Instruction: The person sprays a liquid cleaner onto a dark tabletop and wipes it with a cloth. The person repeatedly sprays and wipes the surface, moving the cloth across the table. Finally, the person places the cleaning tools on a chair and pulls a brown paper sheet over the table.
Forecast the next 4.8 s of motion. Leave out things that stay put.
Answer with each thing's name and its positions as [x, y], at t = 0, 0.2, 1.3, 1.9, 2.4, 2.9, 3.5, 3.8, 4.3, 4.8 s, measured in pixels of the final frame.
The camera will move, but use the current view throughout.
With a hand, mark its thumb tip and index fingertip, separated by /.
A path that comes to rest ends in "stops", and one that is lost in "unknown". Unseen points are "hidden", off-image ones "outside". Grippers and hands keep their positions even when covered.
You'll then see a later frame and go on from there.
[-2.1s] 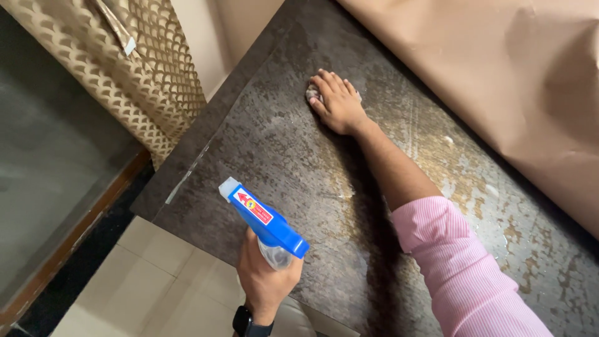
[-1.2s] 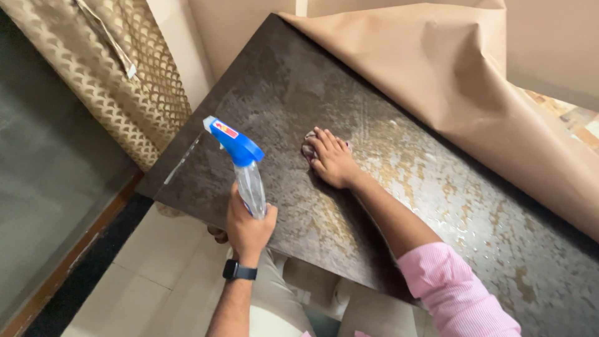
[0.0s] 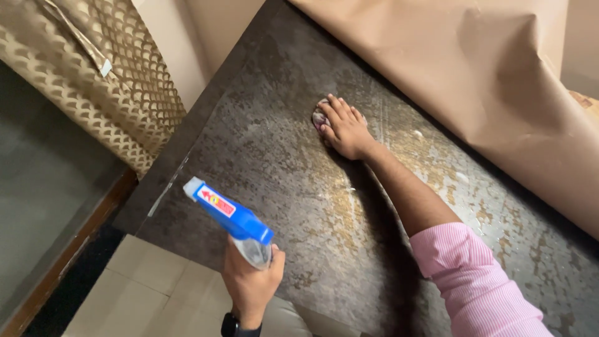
clear spray bottle with blue trigger head: [247, 239] [248, 242] [247, 237] [232, 223] [232, 225] [233, 247] [240, 271] [243, 272] [246, 258] [249, 231]
small pink and white patterned cloth: [326, 114] [324, 102] [329, 101] [361, 182] [364, 141] [357, 85] [342, 60] [336, 58] [322, 75] [311, 128]
left hand: [274, 245]/[245, 225] [275, 244]/[247, 221] [273, 250]/[238, 229] [265, 256]/[227, 229] [266, 254]/[227, 229] [269, 255]/[238, 232] [269, 270]/[232, 245] [271, 270]/[233, 245] [274, 259]/[252, 239] [273, 255]/[237, 227]
right hand: [324, 128]/[322, 104] [322, 115]/[322, 93] [329, 116]/[326, 90] [361, 202]/[356, 172] [367, 156]/[364, 131] [356, 98]/[356, 76] [340, 71]/[340, 50] [331, 68]/[332, 48] [319, 91]/[317, 70] [312, 151]/[304, 126]

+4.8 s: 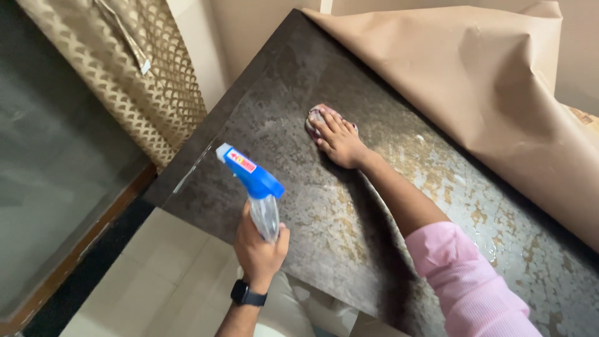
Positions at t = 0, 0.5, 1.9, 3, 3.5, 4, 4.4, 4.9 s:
clear spray bottle with blue trigger head: [262, 202] [258, 207] [256, 201] [256, 209] [262, 211] [306, 152] [322, 124] [324, 112]
small pink and white patterned cloth: [320, 123] [313, 177] [283, 98] [302, 172] [329, 233] [338, 245] [341, 246] [329, 223]
left hand: [282, 225]/[252, 197] [281, 227]/[251, 200] [284, 228]/[254, 201] [280, 227]/[250, 199] [281, 230]/[258, 197] [314, 183]/[292, 155] [325, 161]/[306, 133] [313, 180]/[285, 134]
right hand: [320, 143]/[313, 120] [318, 204]/[303, 176] [280, 112]/[277, 93] [303, 196]/[293, 170] [335, 259]/[319, 231] [346, 274]/[329, 243] [346, 271]/[331, 239] [335, 247]/[320, 216]

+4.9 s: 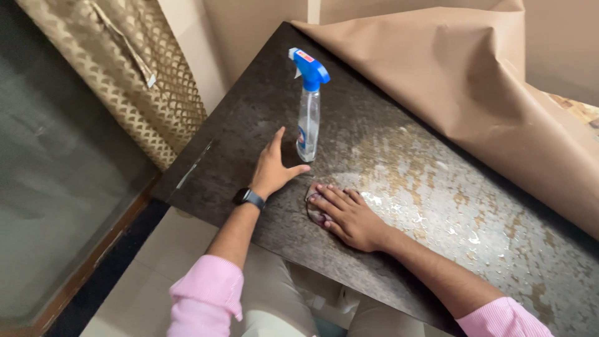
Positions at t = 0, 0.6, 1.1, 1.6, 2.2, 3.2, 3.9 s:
small pink and white patterned cloth: [321, 204] [273, 173] [254, 131] [252, 119] [267, 173] [267, 207] [227, 137]
left hand: [307, 168]/[281, 127] [232, 176]/[215, 153] [235, 177]/[220, 156] [231, 177]/[222, 157] [226, 175]/[219, 155] [218, 172]/[214, 161] [215, 173]/[206, 159]
right hand: [327, 225]/[313, 198] [280, 189]/[266, 164] [255, 146]/[247, 124] [252, 137]/[246, 115] [274, 194]/[259, 169] [278, 229]/[259, 203] [228, 155]/[218, 131]

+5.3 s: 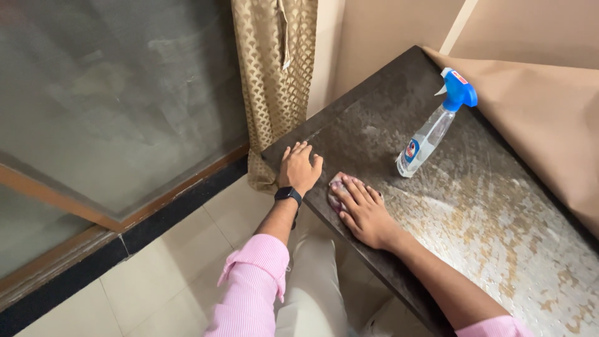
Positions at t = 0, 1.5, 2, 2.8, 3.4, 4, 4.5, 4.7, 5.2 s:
small pink and white patterned cloth: [343, 191] [309, 151] [304, 151] [330, 197] [307, 164] [301, 146] [331, 127] [343, 134] [372, 164]
left hand: [315, 155]/[310, 146] [310, 152]/[300, 136] [298, 151]/[285, 136] [284, 155]/[273, 131] [295, 151]/[283, 133] [310, 150]/[289, 136] [310, 158]/[292, 141] stops
right hand: [344, 214]/[337, 187] [308, 169]/[301, 147] [305, 173]/[299, 149] [331, 219]/[321, 194] [309, 185]/[302, 161] [299, 163]/[295, 139] [329, 141]/[327, 122] [340, 150]/[340, 130] [362, 181]/[371, 159]

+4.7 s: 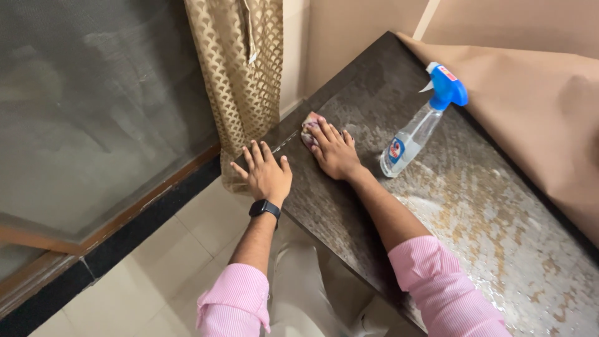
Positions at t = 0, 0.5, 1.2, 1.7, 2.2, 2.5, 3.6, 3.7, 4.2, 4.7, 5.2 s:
clear spray bottle with blue trigger head: [424, 122] [424, 122] [424, 122] [424, 122] [424, 122] [424, 122] [424, 122] [424, 122] [424, 122] [406, 117] [396, 122]
small pink and white patterned cloth: [314, 130] [348, 160] [344, 127] [333, 104] [329, 101] [316, 108] [391, 199] [397, 199] [434, 176] [430, 148] [436, 183]
left hand: [283, 159]/[261, 142] [283, 158]/[262, 140] [287, 161]/[267, 144] [291, 160]/[273, 143] [289, 161]/[271, 142] [291, 159]/[273, 140] [289, 156]/[272, 138] [298, 157]/[283, 137] [397, 173]/[373, 128] [385, 162]/[374, 135] [376, 163]/[367, 152]
right hand: [313, 148]/[311, 125] [338, 179]/[346, 155] [336, 137]/[343, 114] [324, 112]/[329, 93] [309, 109]/[314, 90] [305, 120]/[307, 101] [385, 220]/[384, 190] [390, 220]/[389, 190] [424, 186]/[432, 164] [416, 152]/[428, 135] [423, 197]/[431, 174]

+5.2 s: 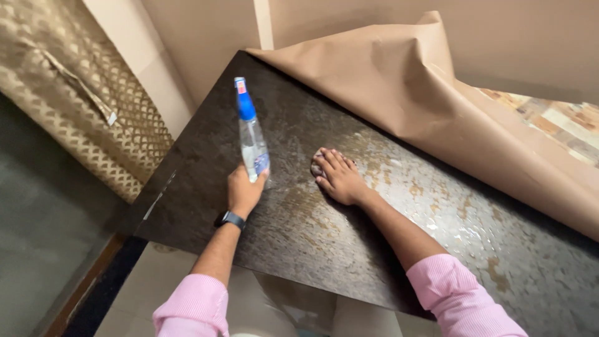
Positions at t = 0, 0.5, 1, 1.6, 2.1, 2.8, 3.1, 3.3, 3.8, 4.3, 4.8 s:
clear spray bottle with blue trigger head: [251, 134] [187, 163] [186, 161] [186, 159] [186, 156] [181, 157] [182, 162] stops
small pink and white patterned cloth: [324, 164] [332, 200] [290, 172] [247, 127] [228, 111] [222, 107] [228, 114] [233, 126] [258, 148] [271, 150] [281, 135]
left hand: [266, 171]/[255, 165] [213, 196]/[198, 193] [215, 200]/[202, 193] [224, 201]/[207, 194] [223, 199]/[207, 195] [222, 200]/[204, 188] stops
right hand: [319, 180]/[317, 158] [329, 221]/[320, 195] [287, 190]/[279, 168] [243, 140]/[238, 123] [222, 119]/[219, 104] [217, 117]/[214, 100] [223, 126]/[221, 109] [228, 139]/[226, 121] [251, 161]/[249, 139] [266, 164]/[264, 142] [275, 147]/[276, 126]

